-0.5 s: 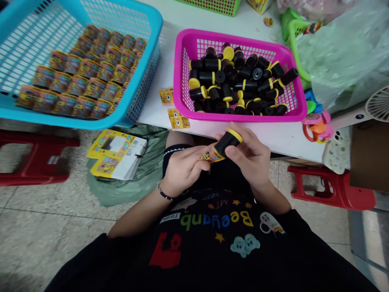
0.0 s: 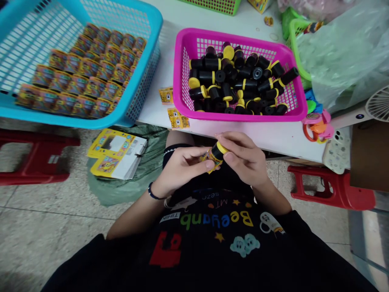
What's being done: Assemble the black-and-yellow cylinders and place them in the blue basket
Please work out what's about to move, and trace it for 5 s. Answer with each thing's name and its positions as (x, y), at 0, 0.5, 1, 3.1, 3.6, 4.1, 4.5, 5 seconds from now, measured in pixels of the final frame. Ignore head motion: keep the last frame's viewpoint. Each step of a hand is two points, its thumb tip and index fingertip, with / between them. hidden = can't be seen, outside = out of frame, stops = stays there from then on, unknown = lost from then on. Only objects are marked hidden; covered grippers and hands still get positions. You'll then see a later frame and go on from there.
black cylinder with yellow cap: (218, 152) (217, 155) (219, 160) (210, 161) (211, 167) (208, 165) (213, 166) (214, 169)
yellow printed label sleeve: (210, 161) (212, 157) (215, 161) hidden hidden hidden (208, 169) (209, 172)
left hand: (220, 164)/(223, 158) (222, 166)/(222, 147) (221, 168)/(225, 152) (233, 170)/(222, 134) unknown
right hand: (224, 156)/(216, 139) (220, 159)/(216, 139) (225, 166)/(222, 150) (211, 169)/(201, 161) (212, 172)/(201, 176) (212, 170)/(201, 172) (220, 180)/(207, 154) (213, 158)/(212, 162)

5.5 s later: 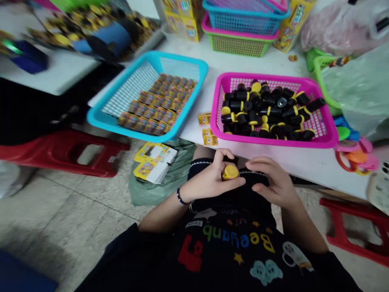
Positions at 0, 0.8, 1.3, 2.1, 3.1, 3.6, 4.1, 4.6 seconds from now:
black cylinder with yellow cap: (308, 135) hidden hidden (328, 118) (271, 170) (267, 180) (253, 179) (249, 184)
yellow printed label sleeve: hidden hidden hidden (208, 137) (246, 191) (248, 190) (241, 184) (242, 187)
left hand: (245, 182)/(234, 162) (180, 87)/(171, 88) (191, 88)/(185, 75) (202, 148)/(211, 145) (256, 193)/(251, 197) (250, 201)/(245, 197) (249, 194)/(247, 185) (253, 195)/(253, 191)
right hand: (250, 188)/(245, 168) (250, 198)/(242, 198) (276, 163)/(268, 161) (308, 125)/(322, 103) (272, 178)/(275, 160) (271, 189)/(272, 170) (250, 192)/(252, 173) (249, 191)/(248, 175)

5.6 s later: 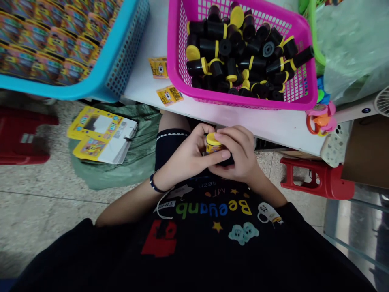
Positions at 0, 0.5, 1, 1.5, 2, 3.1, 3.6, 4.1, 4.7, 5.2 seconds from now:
black cylinder with yellow cap: (213, 145) (209, 149) (202, 152) (201, 149) (200, 160) (197, 155) outside hidden hidden hidden
yellow printed label sleeve: (212, 149) (206, 153) hidden hidden hidden (189, 156) hidden hidden hidden hidden
left hand: (234, 154)/(214, 139) (231, 159)/(216, 130) (225, 166)/(215, 131) (223, 160)/(208, 131) (221, 179)/(216, 141) (208, 174)/(207, 143) outside outside (171, 114)/(175, 100) (160, 113)/(174, 113)
right hand: (212, 157)/(210, 138) (211, 159)/(206, 141) (205, 166)/(200, 152) (200, 163)/(196, 152) (206, 172)/(197, 165) (224, 149)/(220, 151) (226, 156)/(224, 157) (231, 161)/(228, 161) (251, 90)/(248, 87) (266, 77)/(259, 70)

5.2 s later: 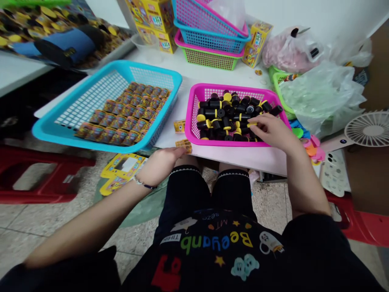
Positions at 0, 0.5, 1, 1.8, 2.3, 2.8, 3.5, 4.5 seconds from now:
black cylinder with yellow cap: (253, 126) (243, 153) (240, 162) (230, 166) (242, 163) (230, 166) (209, 171) (204, 168)
yellow printed label sleeve: (184, 146) (209, 175) (221, 181) (217, 174) (217, 175) (217, 177) (203, 174) (201, 172)
left hand: (176, 156)/(186, 155) (217, 177)/(211, 173) (224, 181)/(225, 179) (215, 175)/(221, 166) (218, 176)/(218, 179) (217, 180)/(223, 167) (214, 180)/(215, 164) (214, 175)/(201, 157)
right hand: (249, 126)/(245, 122) (250, 156)/(246, 145) (251, 163)/(241, 148) (241, 165)/(230, 153) (231, 168)/(230, 148) unknown

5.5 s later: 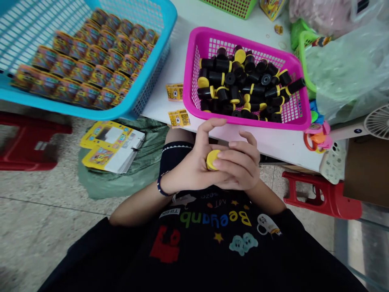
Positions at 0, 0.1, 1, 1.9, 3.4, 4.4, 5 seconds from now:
black cylinder with yellow cap: hidden hidden hidden hidden (264, 132) (242, 145) (227, 152)
yellow printed label sleeve: hidden hidden hidden hidden (211, 148) hidden (221, 154)
left hand: (232, 173)/(230, 124) (233, 182)/(237, 128) (223, 166)/(223, 154) (98, 6)/(75, 20) (216, 148)/(219, 145) unknown
right hand: (202, 176)/(207, 166) (202, 182)/(209, 170) (217, 160)/(220, 158) (243, 160)/(237, 161) (261, 139)/(266, 123) (243, 146)/(247, 145) (232, 156)/(239, 158)

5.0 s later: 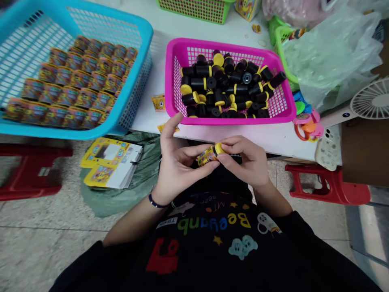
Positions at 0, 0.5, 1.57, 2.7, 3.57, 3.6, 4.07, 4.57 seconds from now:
black cylinder with yellow cap: (212, 153) (207, 145) (204, 166) (209, 173) (195, 143) (189, 135) hidden hidden
yellow printed label sleeve: (206, 157) (203, 148) (199, 170) (204, 177) hidden hidden hidden hidden
left hand: (219, 163)/(186, 114) (214, 155)/(178, 112) (223, 178)/(224, 135) unknown
right hand: (218, 156)/(225, 158) (206, 162)/(211, 146) (208, 184)/(203, 161) (210, 183)/(200, 182) (213, 156)/(212, 149) (215, 154)/(214, 149) (229, 163)/(221, 164) (241, 142)/(236, 140)

